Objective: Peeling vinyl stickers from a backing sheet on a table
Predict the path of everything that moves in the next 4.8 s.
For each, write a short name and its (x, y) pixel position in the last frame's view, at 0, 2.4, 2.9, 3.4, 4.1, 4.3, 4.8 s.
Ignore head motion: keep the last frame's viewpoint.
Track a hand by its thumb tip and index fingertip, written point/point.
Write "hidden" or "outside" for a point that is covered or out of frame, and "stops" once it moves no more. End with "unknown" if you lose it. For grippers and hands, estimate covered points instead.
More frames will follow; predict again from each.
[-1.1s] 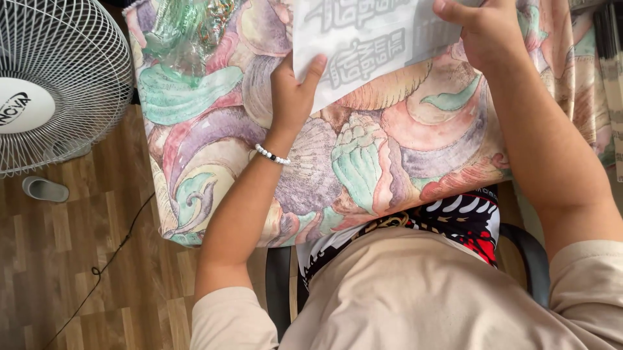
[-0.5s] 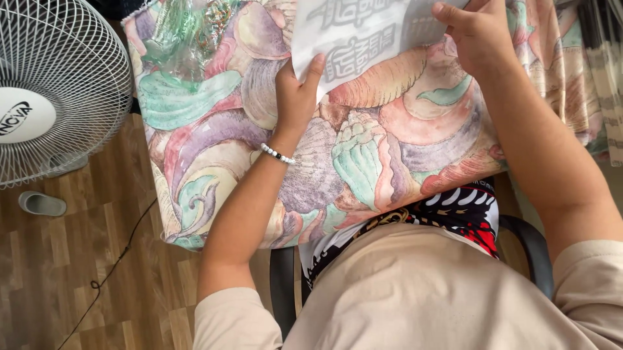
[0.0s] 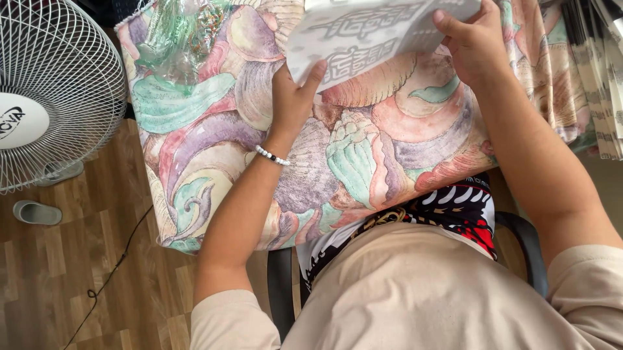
printed shawarma wrapper sheet: (375, 29) (363, 44) (381, 140) stops
left hand: (323, 64)/(322, 56) (325, 76)/(326, 70) (313, 107)/(311, 92) (315, 102)/(319, 98) (308, 99)/(309, 104) stops

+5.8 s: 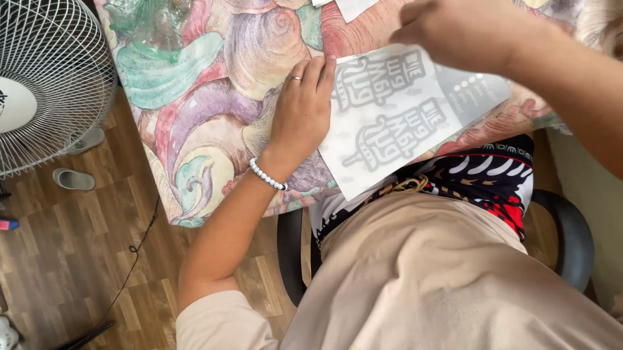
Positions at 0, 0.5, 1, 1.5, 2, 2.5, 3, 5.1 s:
printed shawarma wrapper sheet: (404, 109) (405, 106) (405, 109) (404, 109) (393, 109) (397, 108) (405, 101) (415, 65)
left hand: (322, 88)/(333, 57) (322, 88)/(334, 56) (327, 84)/(360, 54) (330, 89)/(361, 53) (330, 88)/(358, 52) (328, 81)/(352, 56) (350, 71)/(350, 63) (327, 63)/(329, 58)
right hand: (430, 45)/(412, 52) (470, 26)/(429, 30) (462, 37)/(411, 46) (470, 35)/(439, 41) (415, 38)/(399, 36) (450, 39)/(454, 46) (483, 27)/(472, 35) unknown

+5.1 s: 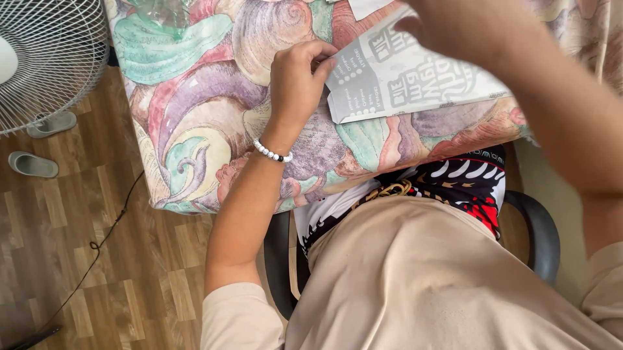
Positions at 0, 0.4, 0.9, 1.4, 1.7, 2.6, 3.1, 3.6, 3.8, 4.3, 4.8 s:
printed shawarma wrapper sheet: (419, 70) (424, 62) (437, 73) (430, 82) (426, 76) (430, 75) (427, 79) (423, 80) (427, 78) stops
left hand: (335, 61)/(338, 55) (331, 63)/(336, 58) (351, 114)/(357, 106) (333, 110)/(334, 97) (331, 111)/(328, 93) (346, 120)/(352, 117) (347, 119)/(357, 114) (351, 114)/(355, 114) (351, 118)/(356, 116) (337, 124)/(372, 102) (353, 114)/(374, 101)

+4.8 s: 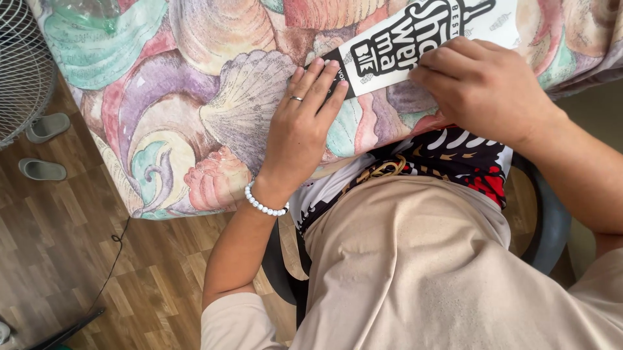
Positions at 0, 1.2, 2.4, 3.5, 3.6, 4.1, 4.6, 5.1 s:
printed shawarma wrapper sheet: (409, 47) (406, 42) (402, 48) (394, 50) (397, 46) (400, 48) (398, 46) (396, 44)
left hand: (323, 99)/(345, 81) (326, 96)/(335, 90) (325, 93)/(335, 85) (325, 103)/(366, 76) (326, 101)/(366, 76) (332, 89)/(359, 82) (336, 87)/(358, 73) (337, 94)/(389, 68)
right hand: (424, 73)/(415, 75) (399, 84)/(396, 81) (445, 69)/(441, 70) unknown

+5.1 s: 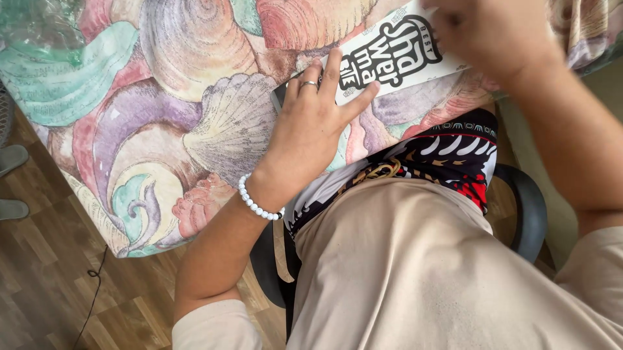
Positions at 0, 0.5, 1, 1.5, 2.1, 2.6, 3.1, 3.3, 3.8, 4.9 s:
printed shawarma wrapper sheet: (380, 60) (384, 60) (382, 65) (391, 52) (433, 57) (499, 17) hidden hidden hidden hidden
left hand: (326, 111)/(375, 83) (312, 114)/(360, 80) (292, 117)/(314, 103) (309, 80)/(308, 63) (339, 68)/(342, 53) (416, 12)/(410, 17) outside outside outside outside
right hand: (434, 20)/(411, 12) (422, 87)/(426, 89) (391, 79)/(353, 57) outside (459, 28)/(477, 28) outside/(553, 2) outside outside outside outside

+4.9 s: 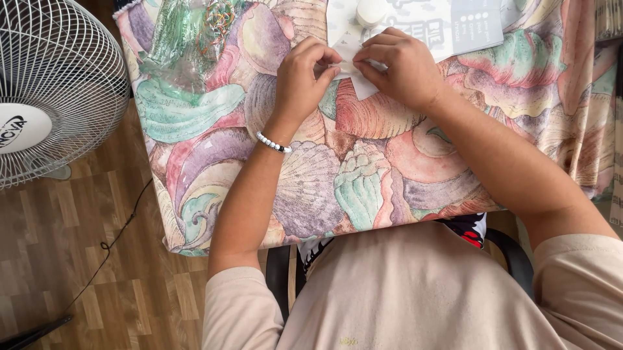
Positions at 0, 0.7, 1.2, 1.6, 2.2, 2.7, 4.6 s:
printed shawarma wrapper sheet: (414, 17) outside outside (406, 53) (407, 66) (404, 70) (413, 155)
small white round jar: (370, 12) (386, 0) (372, 25) hidden hidden hidden hidden
left hand: (341, 71)/(337, 63) (343, 45)/(329, 55) (347, 3)/(329, 24) (339, 103)/(332, 94) (342, 105)/(343, 86) (348, 105)/(352, 91) (359, 190)/(361, 168)
right hand: (357, 62)/(356, 61) (375, 10)/outside (375, 50)/(388, 32) (464, 48)/(461, 38) (486, 73)/(506, 44) (484, 66)/(511, 40) (445, 87)/(443, 96)

